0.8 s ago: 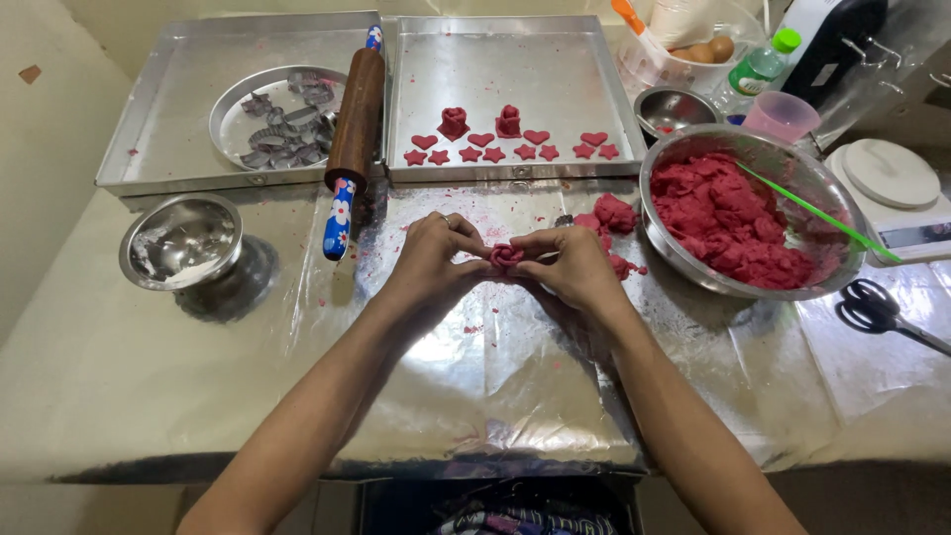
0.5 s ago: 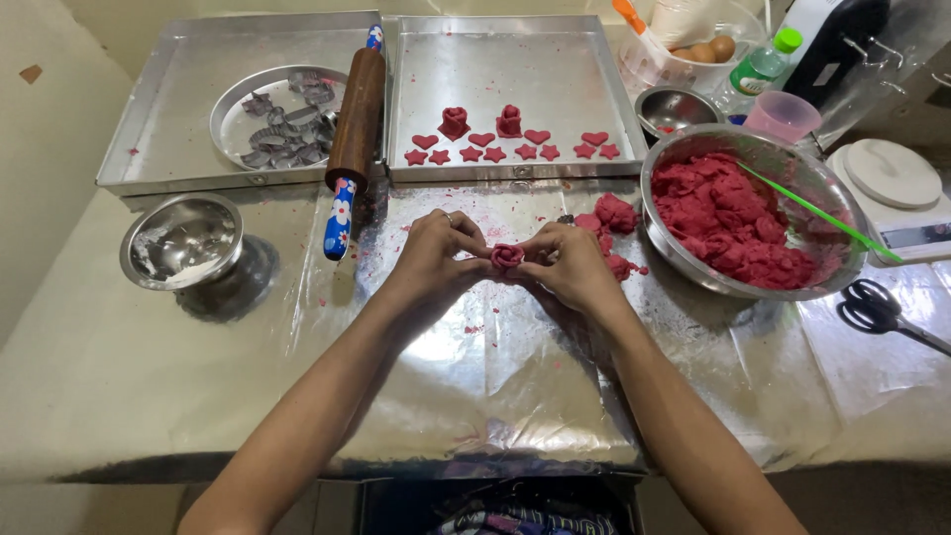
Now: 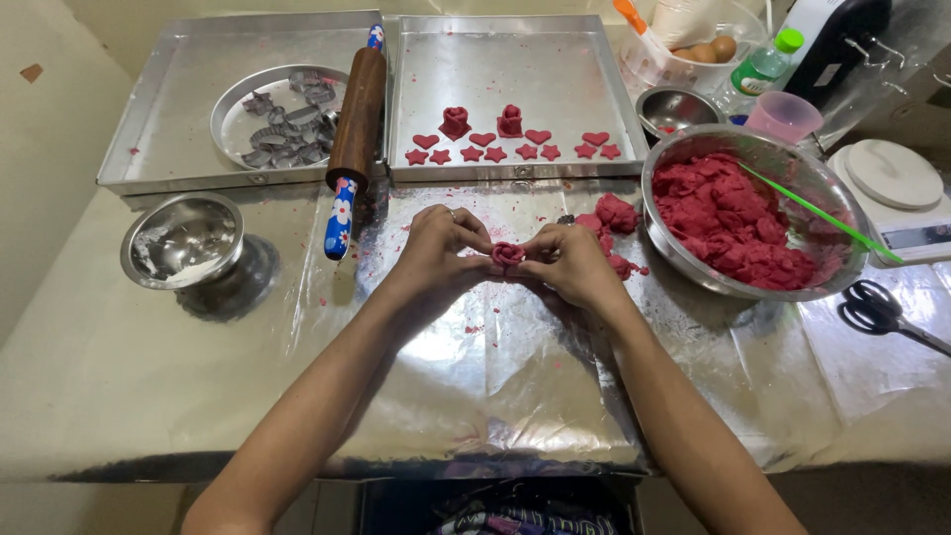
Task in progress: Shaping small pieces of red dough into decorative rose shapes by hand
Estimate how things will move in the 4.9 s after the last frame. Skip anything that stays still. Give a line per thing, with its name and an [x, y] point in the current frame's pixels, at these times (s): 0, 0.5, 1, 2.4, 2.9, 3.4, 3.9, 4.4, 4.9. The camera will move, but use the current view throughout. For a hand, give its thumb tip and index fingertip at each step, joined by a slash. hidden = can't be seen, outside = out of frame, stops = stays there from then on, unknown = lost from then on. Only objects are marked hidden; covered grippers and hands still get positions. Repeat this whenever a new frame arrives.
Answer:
right hand: [517, 274]/[515, 253] [512, 281]/[512, 257] [502, 254]/[508, 260] [501, 253]/[507, 256] [522, 267]/[521, 254] [516, 274]/[514, 257] [519, 274]/[514, 257] stops

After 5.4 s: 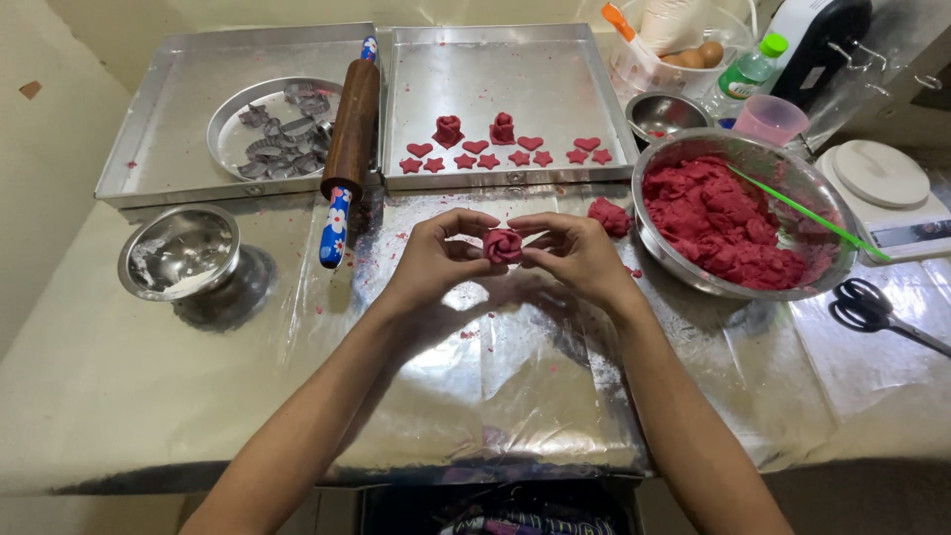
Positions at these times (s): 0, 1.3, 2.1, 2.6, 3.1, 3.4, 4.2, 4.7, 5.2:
red dough rose: [502, 247] [536, 118] [532, 147] [534, 130] [540, 128] [548, 124] [546, 124] [550, 114] [555, 117]
left hand: [509, 273]/[501, 223] [521, 112]/[504, 110] [488, 90]/[481, 88] [489, 85]/[481, 80] [488, 84]/[481, 78] [489, 87]/[480, 79] [493, 137]/[505, 106] [515, 126]/[524, 94] [539, 133]/[532, 128]
right hand: [518, 252]/[511, 219] [538, 136]/[534, 91] [541, 154]/[531, 126] [544, 142]/[529, 119] [550, 141]/[535, 119] [552, 142]/[540, 122] [555, 144]/[537, 118] [563, 127]/[539, 98] [569, 133]/[546, 93]

